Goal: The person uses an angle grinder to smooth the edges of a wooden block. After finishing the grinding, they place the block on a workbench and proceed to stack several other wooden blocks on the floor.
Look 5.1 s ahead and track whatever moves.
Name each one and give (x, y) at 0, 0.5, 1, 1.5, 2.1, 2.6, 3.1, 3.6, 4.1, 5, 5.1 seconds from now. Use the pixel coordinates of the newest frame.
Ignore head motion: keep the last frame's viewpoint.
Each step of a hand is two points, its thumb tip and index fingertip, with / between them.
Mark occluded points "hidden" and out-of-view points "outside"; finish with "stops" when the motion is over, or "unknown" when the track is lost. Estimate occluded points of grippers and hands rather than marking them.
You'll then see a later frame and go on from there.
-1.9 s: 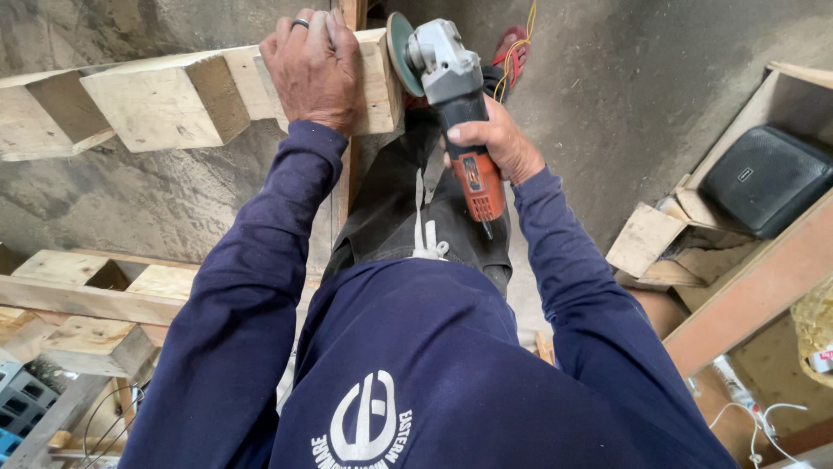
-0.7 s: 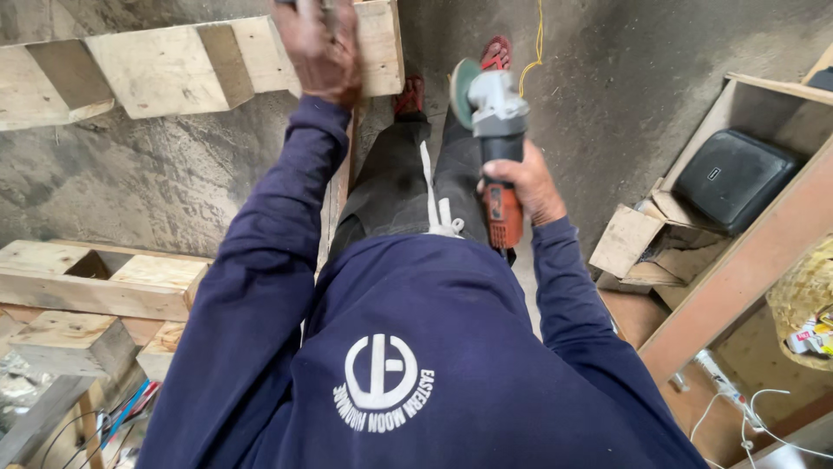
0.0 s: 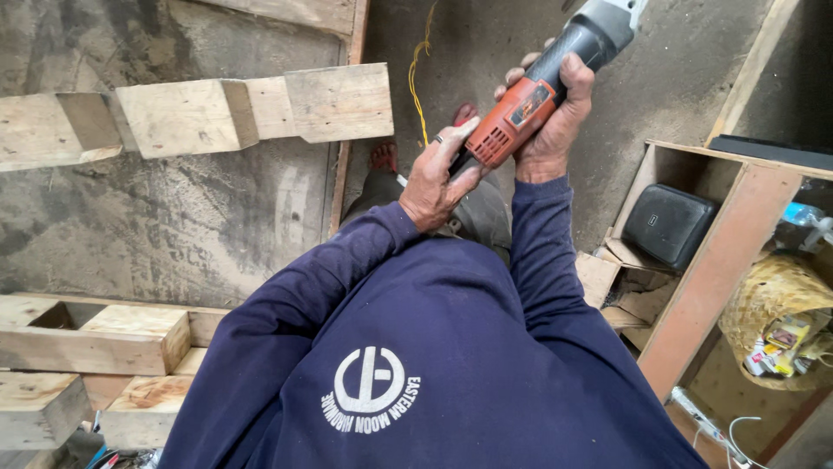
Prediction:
orange and grey angle grinder: (547, 85) outside outside outside outside outside outside outside outside stops
left hand: (478, 175)/(474, 127) (646, 16)/outside outside outside outside outside outside outside outside outside outside
right hand: (574, 65)/(552, 46) outside outside outside outside outside outside outside outside outside outside

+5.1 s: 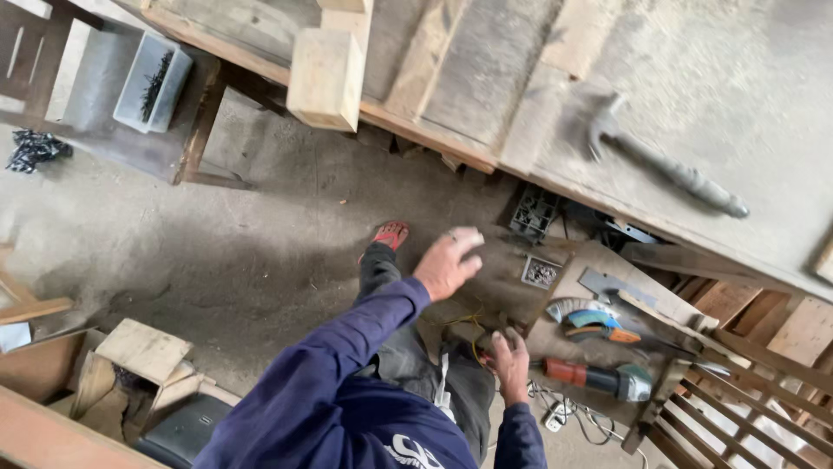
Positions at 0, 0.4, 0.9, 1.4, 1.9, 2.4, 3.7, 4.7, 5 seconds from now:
pale plank with three wooden blocks: (332, 52) outside (371, 30) (367, 26) (372, 28) (355, 33) outside (283, 14) (291, 24)
left hand: (477, 263)/(478, 240) (354, 69)/(324, 23) (390, 135)/(365, 100) (386, 126)/(359, 103) (373, 127)/(353, 99) (327, 139)/(326, 124) (349, 49)/outside (270, 5)/outside (304, 43)/(288, 71)
right hand: (496, 330)/(505, 324) (421, 193)/(435, 190) (407, 171)/(418, 166) (399, 154)/(399, 142) (410, 126)/(400, 139) (374, 137)/(360, 146) outside (454, 12)/outside outside

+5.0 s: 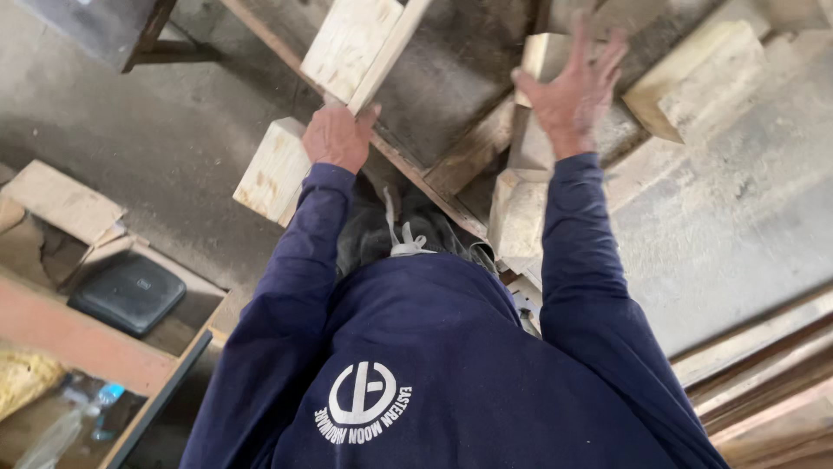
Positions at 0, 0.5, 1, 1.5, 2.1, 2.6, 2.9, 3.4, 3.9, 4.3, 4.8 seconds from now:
pale plank with three wooden blocks: (362, 46) (353, 35) (359, 41) (369, 26) (358, 24) (344, 59) (349, 53) (322, 53) (41, 202) outside outside
plank with three rust-stained blocks: (549, 72) (538, 59) (441, 65) (424, 74) (422, 62) (422, 70) (423, 71) (415, 84) (175, 196) (71, 237) outside
reddish-brown plank with three blocks: (696, 78) (696, 78) (696, 78) (710, 67) (644, 50) (549, 122) (556, 123) (527, 79) (300, 47) (56, 117) outside
left hand: (377, 108)/(345, 118) (370, 98)/(341, 123) (380, 112)/(351, 111) (373, 108)/(350, 109) (366, 106)/(350, 106) (363, 109)/(350, 107) (356, 103)/(348, 104) (335, 151)/(309, 134) (82, 285)/(89, 268) (17, 314)/(30, 312) outside
right hand: (523, 74)/(601, 7) (555, 57)/(595, 4) (437, 70)/(474, 49) (687, 27)/(749, 6) (569, 102)/(616, 73) (460, 173)/(484, 155) (470, 132)/(467, 128) (433, 176)/(441, 168) (283, 216)/(288, 203) (88, 198)/(99, 176) outside

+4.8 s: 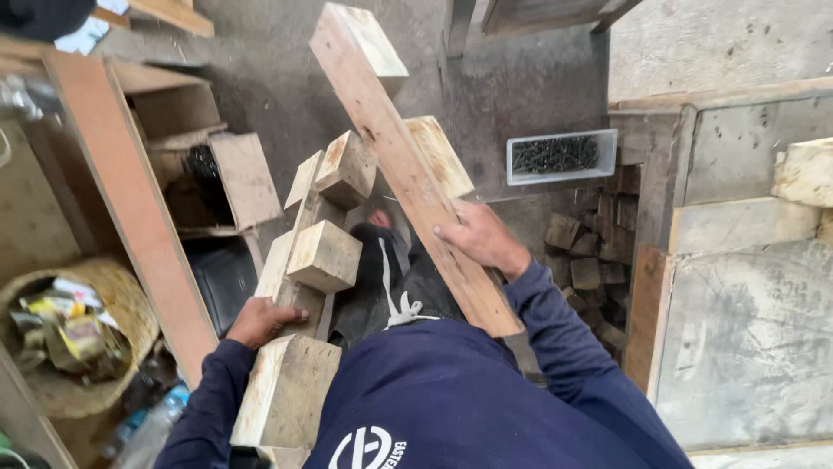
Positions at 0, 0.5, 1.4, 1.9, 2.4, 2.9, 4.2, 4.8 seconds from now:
pale plank with three wooden blocks: (284, 261) (186, 14) outside outside outside outside outside outside
plank with three rust-stained blocks: (323, 255) (239, 27) outside outside outside (746, 1) (716, 29) (722, 28)
reddish-brown plank with three blocks: (410, 169) outside outside outside outside (766, 27) (769, 38) (776, 21)
left hand: (302, 315)/(298, 314) (195, 69)/(187, 79) outside outside outside outside (699, 14)/(689, 3) (706, 12)/(686, 4)
right hand: (440, 228)/(438, 208) outside outside outside outside (679, 53)/(692, 57) (691, 56)/(689, 78) (695, 5)/(683, 36)

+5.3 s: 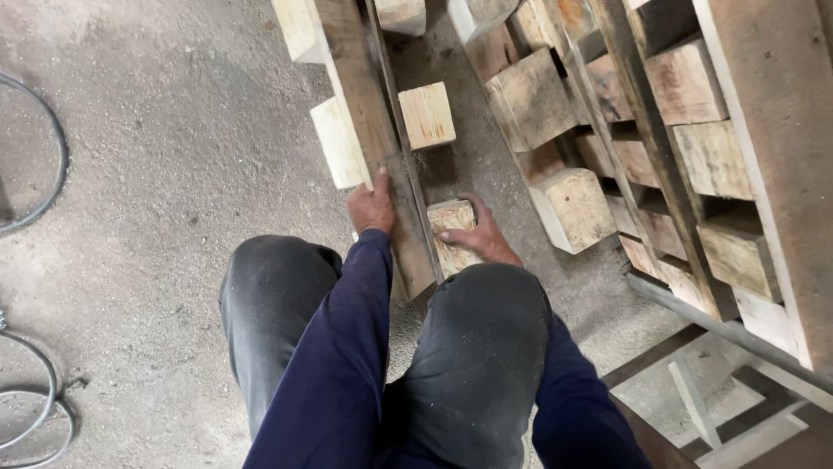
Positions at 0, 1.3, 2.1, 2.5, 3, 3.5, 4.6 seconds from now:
pale plank with three wooden blocks: (358, 130) (368, 134) (407, 121) (426, 106) (527, 73) (585, 71) (577, 78)
plank with three rust-stained blocks: (423, 117) (563, 92) stops
left hand: (384, 169)/(380, 199) (407, 174)/(397, 186) (419, 129)/(367, 124) (445, 127)/(375, 99) (572, 117)/(484, 49) (579, 97)/(517, 59) (451, 443)/(425, 430)
right hand: (440, 238)/(459, 198) (583, 215)/(566, 191) (463, 255)/(465, 250) (533, 263)/(519, 246) (626, 309)/(635, 266) (619, 246)/(661, 247) (573, 328)/(560, 344)

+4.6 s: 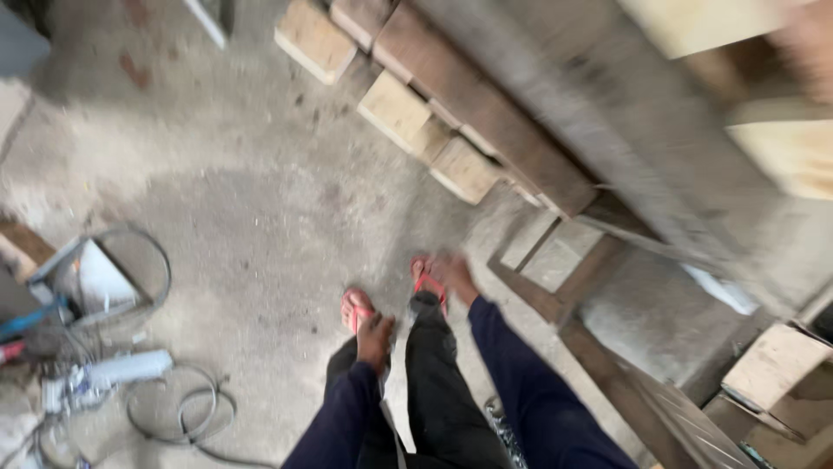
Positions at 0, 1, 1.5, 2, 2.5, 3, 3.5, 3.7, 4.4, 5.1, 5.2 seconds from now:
orange plank with three weathered blocks: hidden outside outside outside outside (257, 228) (321, 209) (324, 214) (313, 220) stops
tan plank with wooden blocks: hidden hidden hidden outside hidden (287, 161) (333, 168) (340, 174) (351, 179) stops
brown plank with pale chunky blocks: hidden hidden hidden hidden outside outside outside outside outside (392, 110) (369, 123)
left hand: (393, 314)/(387, 316) outside/(762, 92) (794, 59)/(753, 63) (717, 72)/(664, 60) (507, 130)/(490, 119) (304, 259)/(307, 263) (342, 235)/(337, 237) (354, 249)/(337, 238) (570, 14)/outside (457, 428)/(448, 385) (444, 434)/(436, 397)
right hand: (429, 246)/(433, 255) outside outside outside unknown

